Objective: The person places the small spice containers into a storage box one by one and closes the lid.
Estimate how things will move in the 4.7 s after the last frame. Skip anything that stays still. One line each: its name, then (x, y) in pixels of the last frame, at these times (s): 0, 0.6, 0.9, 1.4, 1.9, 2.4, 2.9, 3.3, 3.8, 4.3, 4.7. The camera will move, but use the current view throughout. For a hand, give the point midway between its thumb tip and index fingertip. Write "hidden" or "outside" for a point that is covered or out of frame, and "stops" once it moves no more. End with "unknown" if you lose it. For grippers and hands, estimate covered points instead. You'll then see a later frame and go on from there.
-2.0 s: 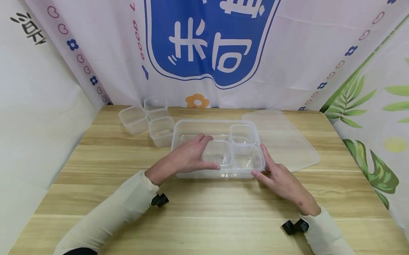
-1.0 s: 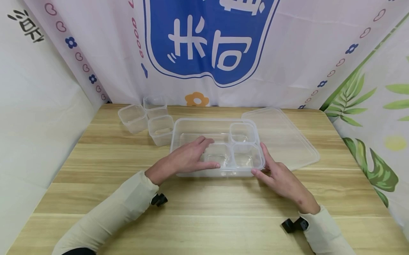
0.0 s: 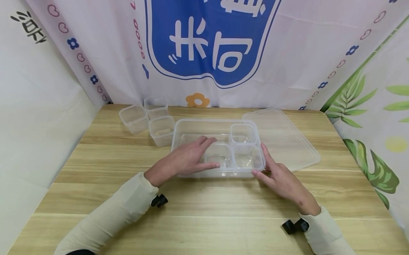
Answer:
small clear plastic container: (162, 131) (162, 131) (162, 131) (162, 131) (164, 130) (163, 130) (163, 130) (163, 130) (160, 126) (158, 120) (159, 116)
left hand: (212, 152) (189, 135) (171, 128) (157, 125) (157, 125) (156, 125) (155, 126) (154, 125) (151, 120) (150, 117) (151, 112)

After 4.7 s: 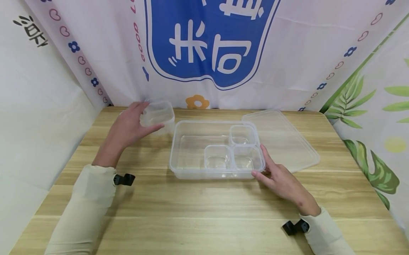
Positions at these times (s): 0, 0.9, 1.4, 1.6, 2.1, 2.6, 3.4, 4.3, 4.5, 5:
small clear plastic container: (158, 118) (184, 120) (200, 126) (204, 129) (213, 132) (216, 134) stops
left hand: (151, 114) (176, 117) (192, 122) (197, 124) (206, 128) (210, 131) (210, 133) (210, 132) (209, 131) (199, 130)

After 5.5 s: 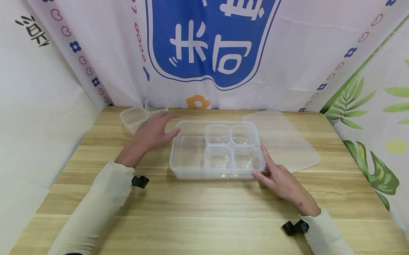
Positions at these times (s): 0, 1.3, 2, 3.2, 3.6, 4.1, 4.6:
small clear plastic container: (133, 118) (133, 118) (136, 120) (135, 121) (134, 122) (136, 123) (145, 122)
left hand: (174, 123) (136, 114) (130, 114) (126, 114) (125, 116) (127, 116) (138, 117)

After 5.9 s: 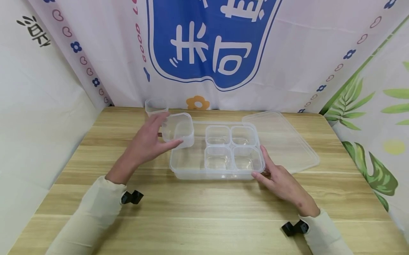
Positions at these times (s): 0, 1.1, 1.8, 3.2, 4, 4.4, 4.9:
small clear plastic container: (178, 130) (189, 150) (190, 156) stops
left hand: (171, 127) (183, 146) (184, 152) (184, 156) (185, 154) (182, 148) (162, 127)

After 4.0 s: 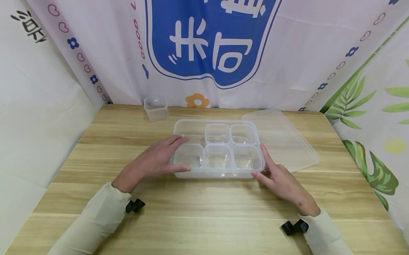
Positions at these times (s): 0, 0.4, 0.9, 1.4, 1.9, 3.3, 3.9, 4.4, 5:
left hand: (184, 153) (181, 146) (161, 126) (154, 111) (151, 105) (151, 103) (150, 103) (153, 105) (157, 104)

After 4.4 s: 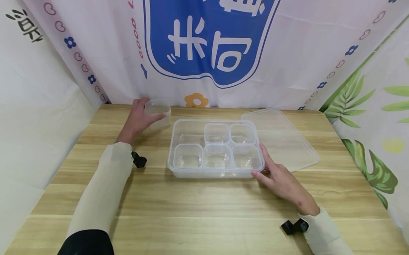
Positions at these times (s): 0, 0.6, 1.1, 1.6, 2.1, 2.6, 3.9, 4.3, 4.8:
small clear plastic container: (158, 113) (163, 109) (162, 108) (168, 110) (180, 119) (186, 127) (189, 132) stops
left hand: (152, 105) (156, 104) (154, 103) (160, 106) (171, 115) (179, 123) (183, 130) stops

